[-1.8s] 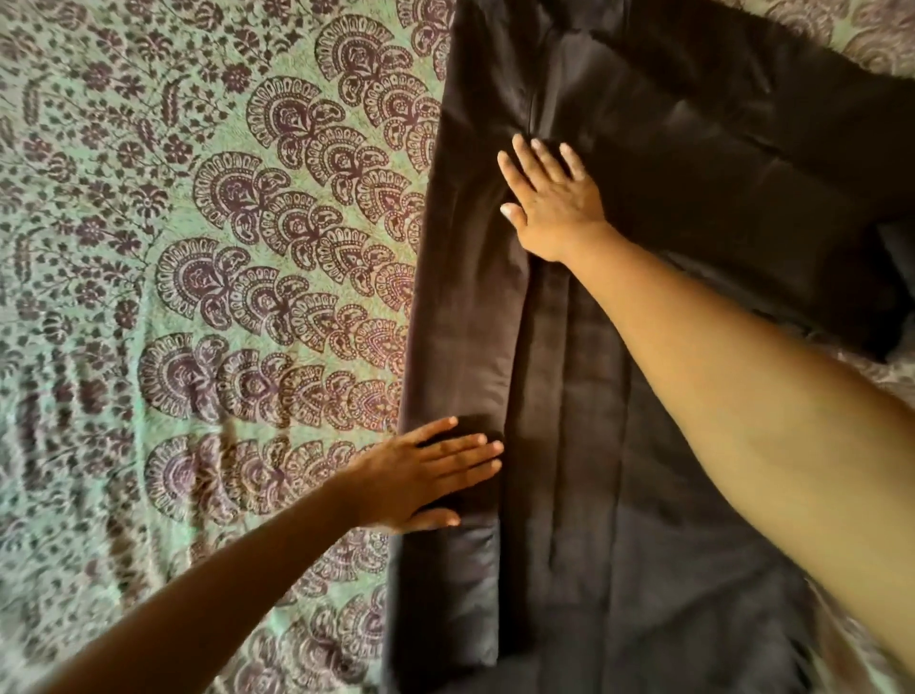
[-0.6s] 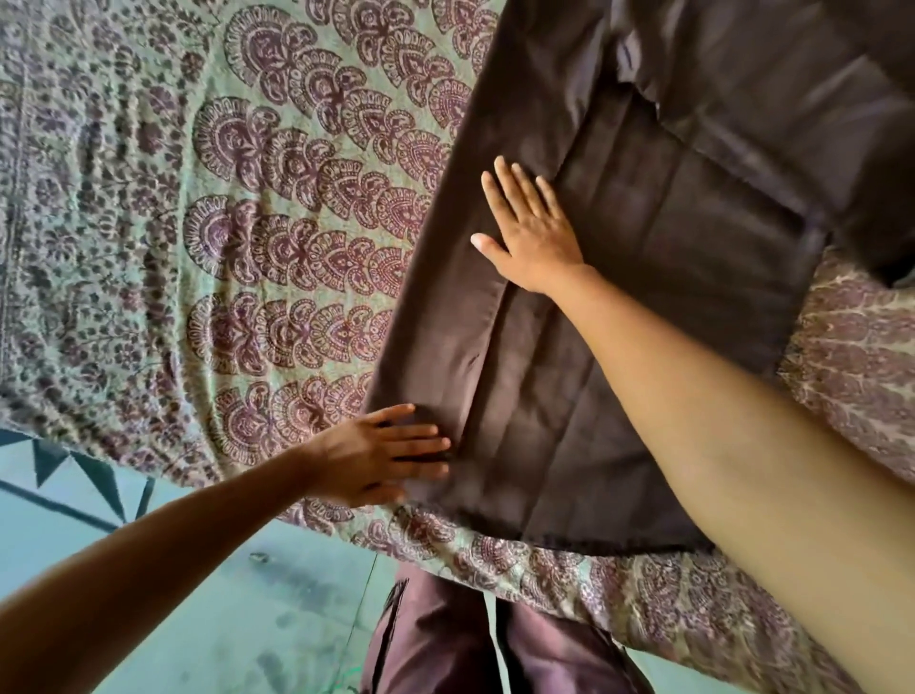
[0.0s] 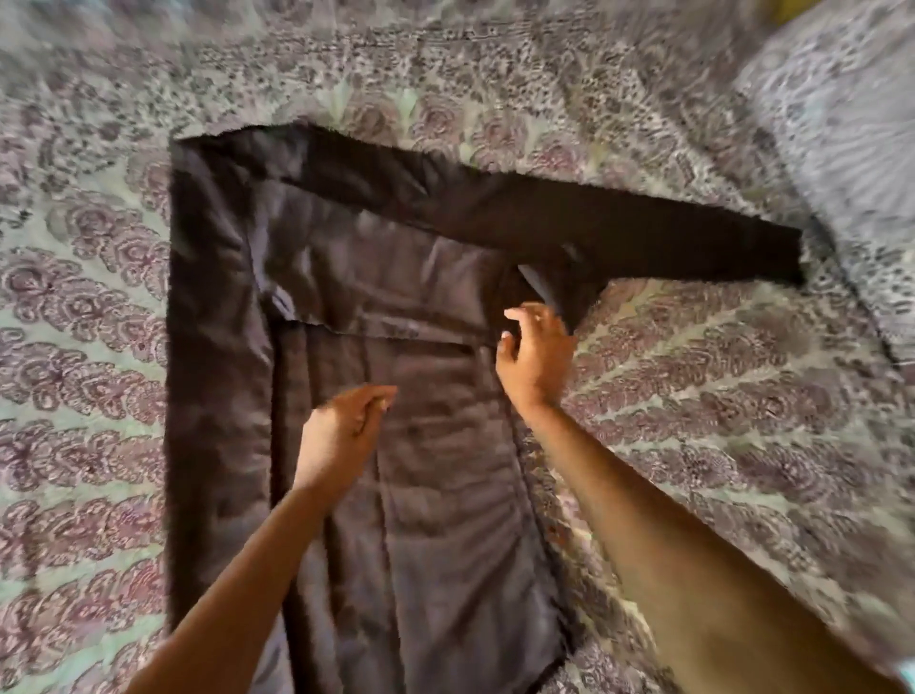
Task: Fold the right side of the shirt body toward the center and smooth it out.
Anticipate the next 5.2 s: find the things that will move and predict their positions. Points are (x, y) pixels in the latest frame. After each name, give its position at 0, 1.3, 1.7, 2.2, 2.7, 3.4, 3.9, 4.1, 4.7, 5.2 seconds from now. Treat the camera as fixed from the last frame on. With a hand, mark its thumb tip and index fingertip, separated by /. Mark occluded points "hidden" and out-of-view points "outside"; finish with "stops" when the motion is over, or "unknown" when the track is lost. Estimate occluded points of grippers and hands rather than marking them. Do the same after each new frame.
dark brown long-sleeved shirt: (386, 386) (380, 375) (379, 389) (374, 389) (375, 395) (369, 383) (374, 371) (363, 385) stops
left hand: (381, 400)/(393, 389) (214, 636)/(185, 641) (230, 643)/(228, 631) (273, 647)/(271, 641) (260, 599)/(243, 596) (276, 222)/(262, 182) (267, 217)/(257, 177) (241, 256)/(243, 229) (321, 561)/(348, 514) (329, 673)/(363, 616)
right hand: (509, 334)/(507, 319) (343, 417)/(362, 411) (327, 427)/(334, 427) (345, 426)/(378, 393) (361, 394)/(394, 366) (266, 279)/(284, 245) (263, 267)/(274, 235) (310, 236)/(311, 219) (325, 306)/(320, 266) (324, 385)/(314, 341)

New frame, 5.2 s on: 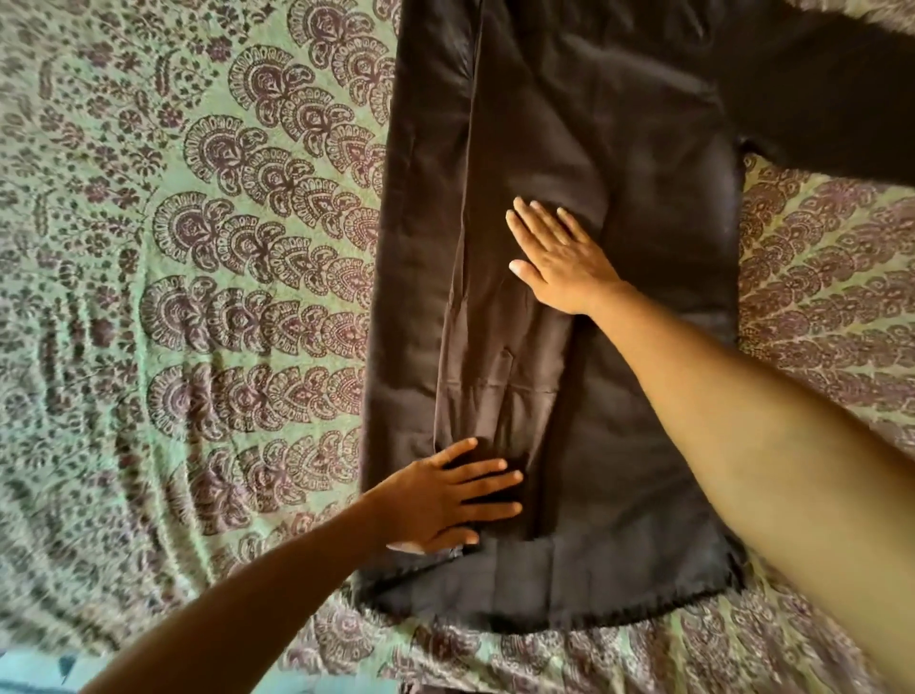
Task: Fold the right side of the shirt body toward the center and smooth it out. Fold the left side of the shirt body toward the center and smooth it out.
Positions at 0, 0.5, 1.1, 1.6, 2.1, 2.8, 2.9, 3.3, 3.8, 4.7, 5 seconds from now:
dark brown long-sleeved shirt: (565, 258) (565, 258) (565, 258) (565, 258) (549, 271) (486, 301) (486, 302) (492, 299) (471, 294) (541, 245) (497, 287)
left hand: (480, 528)/(515, 492) (507, 438)/(511, 401) (676, 518)/(675, 492) (756, 458)/(693, 409) (712, 474)/(753, 419) (534, 495)/(531, 450) (538, 498)/(534, 450) (590, 513)/(591, 433) (549, 472)/(530, 434) outside outside
right hand: (515, 261)/(514, 209) (588, 284)/(593, 251) (879, 440)/(881, 396) (805, 304)/(790, 275) (745, 135)/(730, 131) (548, 245)/(548, 223) (567, 251)/(561, 224) (552, 216)/(486, 200) (720, 206)/(720, 175) (848, 46)/outside (587, 173)/(587, 135)

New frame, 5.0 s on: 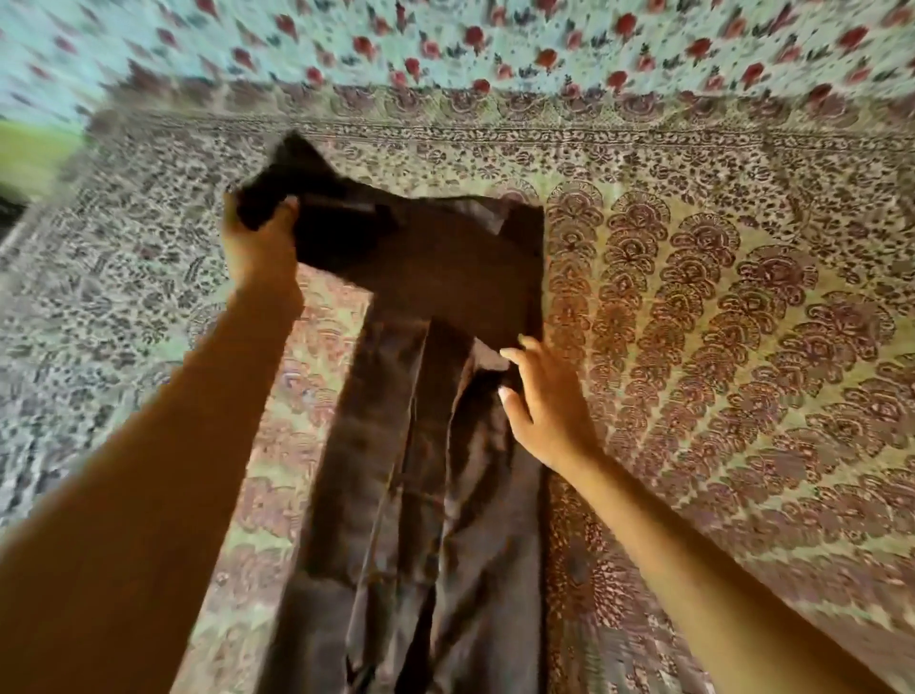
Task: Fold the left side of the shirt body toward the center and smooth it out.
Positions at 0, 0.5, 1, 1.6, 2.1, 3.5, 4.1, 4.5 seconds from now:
dark brown long-sleeved shirt: (443, 465) (455, 450) (441, 441) (445, 408) (442, 414) (437, 411) (443, 418) (443, 418)
left hand: (299, 211)/(274, 194) (331, 285)/(345, 268) (470, 271)/(459, 263) (487, 236)/(472, 239) (464, 247)/(453, 227) (508, 344)/(519, 318) (520, 569)/(553, 530) (514, 597)/(538, 541)
right hand: (504, 388)/(507, 356) (457, 380)/(467, 355) (511, 253)/(515, 211) (543, 208)/(560, 224) (543, 218)/(556, 197) (530, 307)/(529, 277) (496, 398)/(497, 359) (504, 409)/(512, 366)

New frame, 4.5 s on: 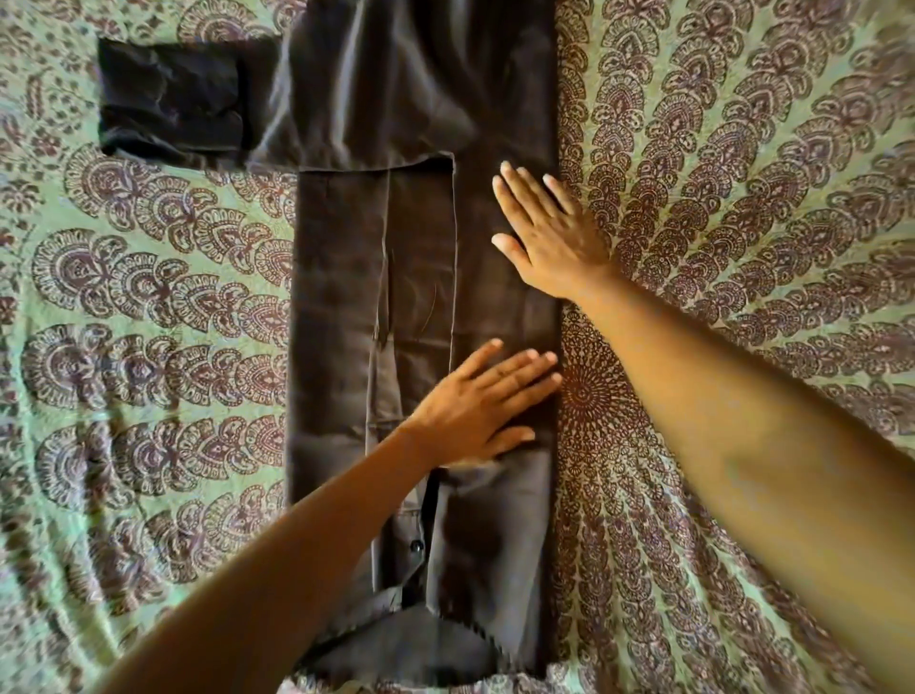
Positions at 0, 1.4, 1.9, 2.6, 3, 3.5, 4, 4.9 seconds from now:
dark brown long-sleeved shirt: (426, 265) (427, 306) (424, 313) (424, 313) (428, 316) (416, 321) stops
left hand: (530, 423)/(549, 370) (417, 503)/(381, 484) (362, 515)/(347, 517) (359, 526)/(331, 536) (332, 523)/(317, 538) (410, 547)/(412, 534) (480, 599)/(460, 604) (445, 417)/(450, 410)
right hand: (499, 236)/(503, 183) (495, 393)/(476, 381) (482, 417)/(464, 380) (411, 348)/(359, 318) (346, 349)/(319, 327) (511, 430)/(506, 387) (548, 610)/(528, 521) (517, 436)/(532, 373)

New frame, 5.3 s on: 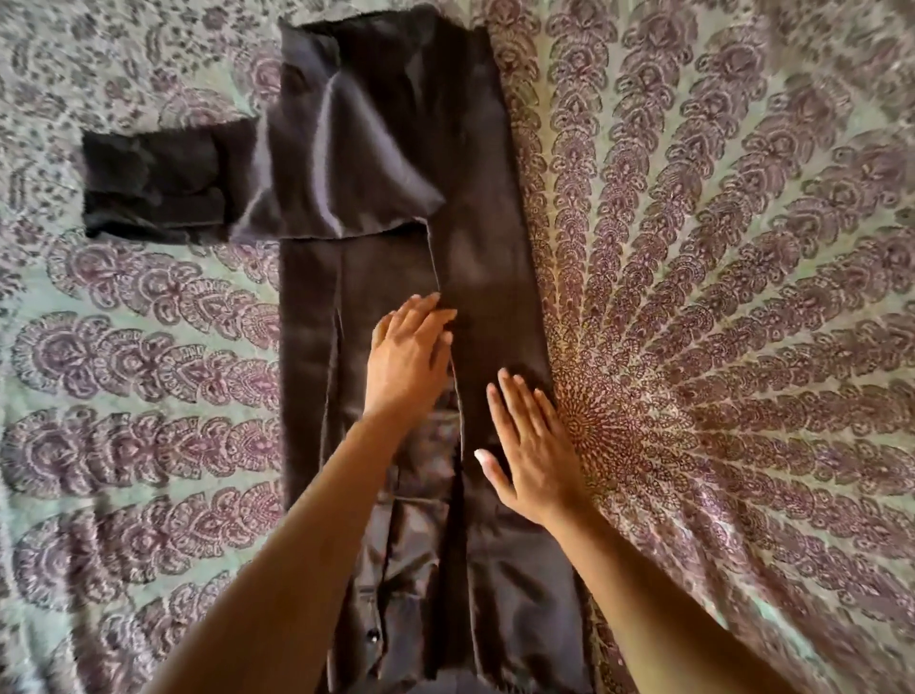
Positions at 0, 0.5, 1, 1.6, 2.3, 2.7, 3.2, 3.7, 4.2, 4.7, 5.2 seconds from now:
dark brown long-sleeved shirt: (415, 329) (419, 316) (429, 295) (398, 305) (418, 344) (416, 327) (416, 341) (411, 308) stops
left hand: (444, 333)/(448, 314) (257, 185)/(262, 177) (210, 185)/(180, 179) (393, 360)/(404, 360) (466, 533)/(446, 536) (459, 575)/(425, 587) (376, 307)/(382, 306) (400, 268)/(380, 225) (435, 230)/(430, 192) (432, 231)/(424, 190) (476, 318)/(487, 271)
right hand: (480, 447)/(494, 385) (423, 238)/(438, 208) (388, 213)/(406, 186) (464, 166)/(424, 211) (505, 351)/(505, 337) (498, 364)/(518, 375) (475, 268)/(482, 237) (432, 180)/(455, 138) (448, 168)/(452, 129) (438, 158)/(438, 117) (438, 156)/(430, 112)

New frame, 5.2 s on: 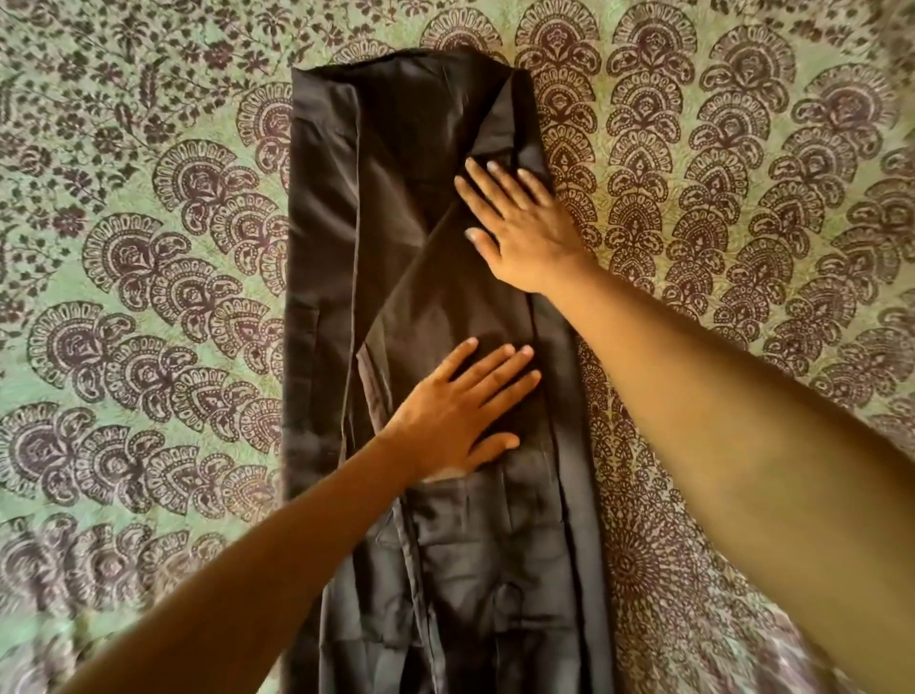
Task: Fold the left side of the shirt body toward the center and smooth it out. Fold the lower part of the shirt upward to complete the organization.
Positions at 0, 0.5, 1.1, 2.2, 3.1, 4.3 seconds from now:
dark brown long-sleeved shirt: (432, 386) (432, 386) (432, 386) (440, 425) (427, 455) (438, 351)
left hand: (512, 433)/(526, 371) (510, 612)/(552, 558) outside outside (263, 626)/(279, 660) (348, 379)/(315, 331)
right hand: (472, 230)/(463, 177) (481, 395)/(475, 335) (504, 459)/(498, 402) outside (605, 669)/outside (529, 398)/(549, 342)

